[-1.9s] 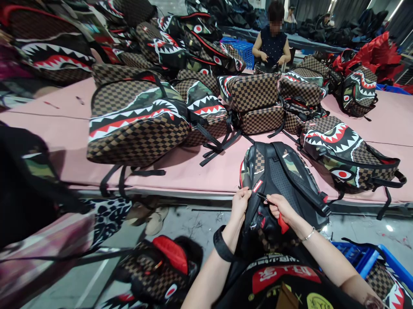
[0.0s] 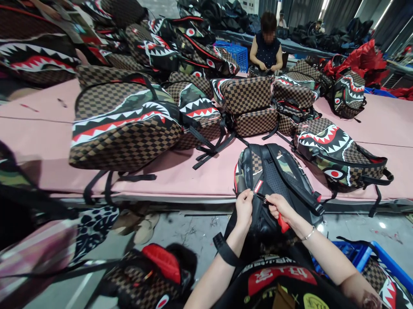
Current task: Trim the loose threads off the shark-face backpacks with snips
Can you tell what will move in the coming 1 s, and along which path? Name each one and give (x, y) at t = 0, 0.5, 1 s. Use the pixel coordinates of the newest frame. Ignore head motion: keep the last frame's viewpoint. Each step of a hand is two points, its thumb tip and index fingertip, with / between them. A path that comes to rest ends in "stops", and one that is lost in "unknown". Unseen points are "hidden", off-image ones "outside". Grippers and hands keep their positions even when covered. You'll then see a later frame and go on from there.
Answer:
thread snips with red cloth on handle: (267, 202) (263, 198) (272, 180)
right hand: (264, 195)/(272, 202) (261, 193)/(270, 199) (271, 183)/(271, 179)

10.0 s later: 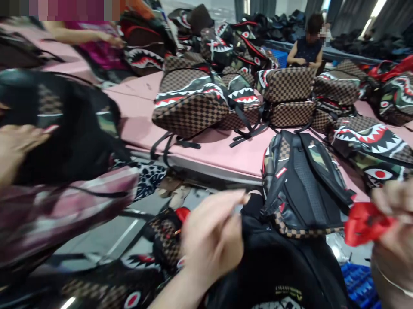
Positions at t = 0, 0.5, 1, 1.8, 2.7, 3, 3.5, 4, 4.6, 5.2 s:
checkered shark backpack with black padded back: (301, 182) (299, 184) (294, 186) (296, 184) (297, 185) (297, 185) (297, 186) (295, 187) (294, 187) (289, 186)
thread snips with red cloth on handle: hidden (306, 181) (288, 166) (276, 164) (273, 170) (273, 170) (281, 159) (276, 162) (270, 169) (351, 196)

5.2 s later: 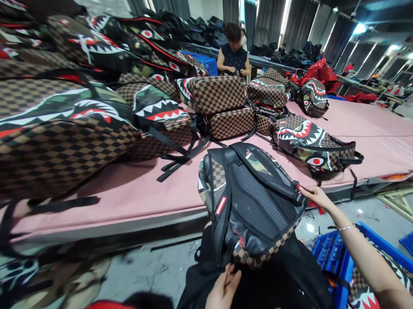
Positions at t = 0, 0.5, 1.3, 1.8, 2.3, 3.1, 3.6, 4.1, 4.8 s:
checkered shark backpack with black padded back: (252, 199) (251, 203) (234, 207) (237, 207) (236, 205) (239, 205) (239, 205) (239, 206) (236, 208)
thread snips with red cloth on handle: (303, 191) (298, 204) (268, 230) (269, 230) (267, 228) (284, 224) (274, 224) (272, 226) (270, 228)
right hand: (301, 190)/(299, 192) (288, 211)/(293, 212) (262, 238)/(261, 234) (267, 230)/(266, 230) (263, 233)/(260, 220) (281, 228)/(278, 220) (274, 227)/(271, 224) (273, 230)/(269, 226) (266, 234)/(258, 227)

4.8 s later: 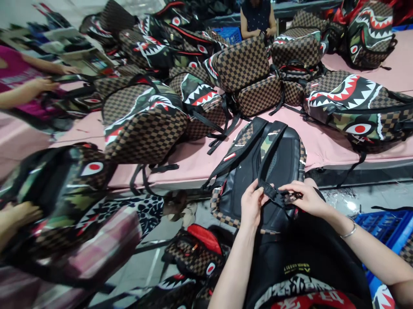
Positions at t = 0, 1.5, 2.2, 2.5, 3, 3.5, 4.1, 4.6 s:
thread snips with red cloth on handle: (292, 195) (284, 208) (288, 210) (285, 209) (291, 195) (287, 195) (281, 194) (277, 185)
left hand: (264, 188)/(261, 179) (276, 203)/(279, 199) (276, 203)/(277, 204) (271, 201)/(274, 205) (271, 197)/(273, 201) (268, 196)/(270, 200) (273, 199)/(271, 194) (278, 200)/(275, 197)
right hand: (288, 199)/(280, 192) (286, 202)/(284, 209) (286, 205)/(287, 207) (287, 205)/(282, 207) (292, 197)/(293, 197) (288, 195)/(290, 196) (277, 198)/(276, 198) (271, 190)/(280, 193)

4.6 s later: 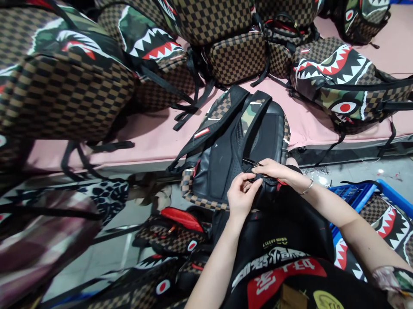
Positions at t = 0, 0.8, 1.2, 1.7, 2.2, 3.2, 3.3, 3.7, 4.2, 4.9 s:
thread snips with red cloth on handle: (257, 166) (273, 196) (275, 196) (274, 184) (280, 174) (284, 185) (283, 185) (284, 183) (270, 188) (273, 192)
left hand: (258, 181)/(255, 177) (257, 189)/(257, 186) (255, 186)/(259, 185) (259, 184)/(260, 182) (265, 183)/(266, 182) (266, 187)/(263, 183) (266, 187)/(264, 183) (265, 187)/(263, 183) (264, 188)/(264, 189) (262, 197)/(264, 195)
right hand: (250, 171)/(261, 174) (279, 194)/(268, 191) (276, 194)/(268, 195) (269, 186)/(265, 183) (269, 174)/(271, 181) (284, 185)/(280, 184) (282, 185)/(278, 185) (283, 183)/(278, 183) (264, 189)/(268, 190) (270, 192)/(269, 197)

